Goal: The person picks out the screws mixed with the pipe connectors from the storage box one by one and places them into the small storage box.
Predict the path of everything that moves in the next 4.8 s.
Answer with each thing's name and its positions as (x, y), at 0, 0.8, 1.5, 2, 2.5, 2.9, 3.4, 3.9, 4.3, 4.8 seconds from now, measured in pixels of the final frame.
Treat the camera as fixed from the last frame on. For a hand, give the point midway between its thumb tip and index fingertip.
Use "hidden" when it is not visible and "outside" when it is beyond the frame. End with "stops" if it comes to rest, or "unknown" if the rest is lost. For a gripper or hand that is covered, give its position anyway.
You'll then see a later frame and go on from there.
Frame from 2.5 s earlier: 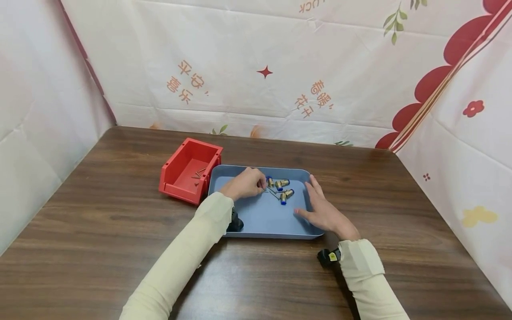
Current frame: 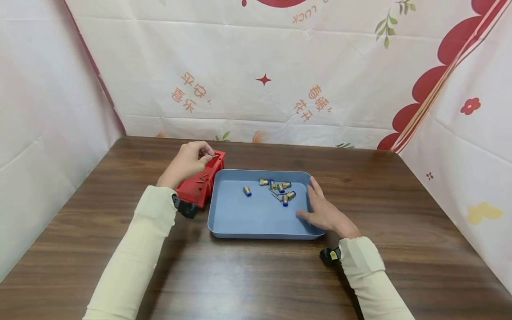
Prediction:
small metal screw: (214, 156) (204, 159) hidden hidden hidden hidden hidden hidden hidden hidden
left hand: (219, 157) (209, 160) (215, 161) (244, 164) (269, 174) (279, 181) (280, 188) (284, 193) stops

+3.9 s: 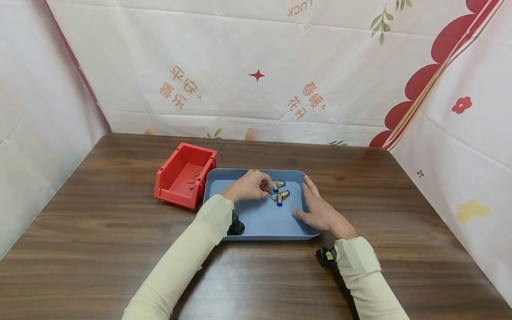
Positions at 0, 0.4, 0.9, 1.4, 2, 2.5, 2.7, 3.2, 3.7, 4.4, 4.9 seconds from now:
small metal screw: (271, 197) (271, 198) (271, 199) (271, 199) (271, 199) (272, 199) (271, 197) (268, 187) (250, 172) (225, 164) (205, 162)
left hand: (278, 193) (280, 195) (279, 196) (278, 197) (278, 197) (278, 197) (277, 196) (274, 186) (255, 174) (230, 165) (209, 162)

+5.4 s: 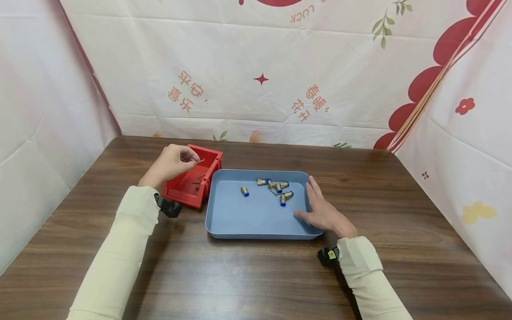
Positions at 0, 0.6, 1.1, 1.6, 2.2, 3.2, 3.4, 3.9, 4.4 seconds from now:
left hand: (204, 162) (205, 163) (214, 161) (242, 164) (275, 177) (281, 189) (281, 189) (281, 192) (281, 194)

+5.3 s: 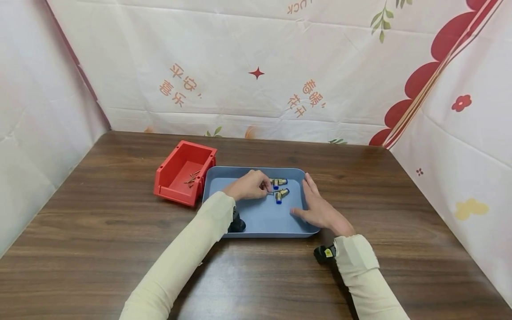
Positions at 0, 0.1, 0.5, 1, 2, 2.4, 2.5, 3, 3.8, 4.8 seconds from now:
small metal screw: (270, 193) (270, 192) (269, 187) (255, 176) (204, 161) (193, 160) (192, 160) (189, 162) hidden hidden
left hand: (277, 193) (277, 192) (275, 187) (262, 176) (208, 161) (197, 160) (196, 160) (194, 161) (202, 161) (245, 165)

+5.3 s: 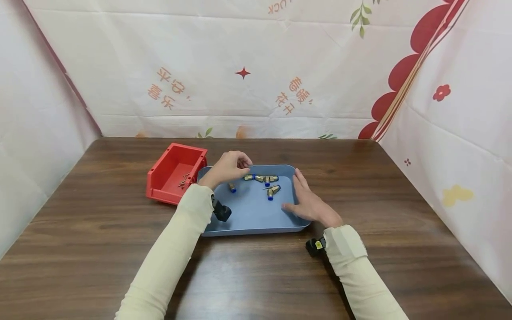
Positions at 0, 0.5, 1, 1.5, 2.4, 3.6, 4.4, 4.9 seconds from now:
small metal screw: (268, 188) (268, 188) (268, 188) (268, 188) (268, 187) (262, 180) (242, 167) (224, 160)
left hand: (258, 169) (270, 180) (273, 186) (274, 187) (272, 188) (267, 180) (247, 168) (227, 162)

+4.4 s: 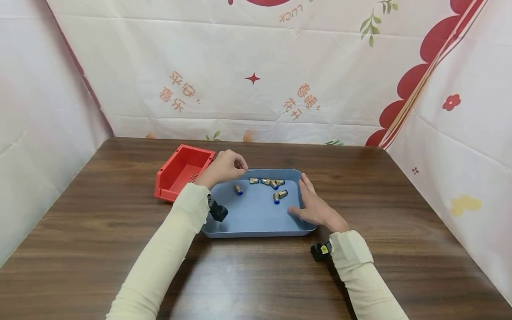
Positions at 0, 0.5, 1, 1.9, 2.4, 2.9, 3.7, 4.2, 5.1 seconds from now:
small metal screw: (250, 170) (232, 163) (209, 158) (194, 158) hidden hidden hidden hidden hidden
left hand: (254, 171) (235, 164) (211, 159) (196, 160) (195, 160) (195, 160) (196, 160) (192, 148) unknown

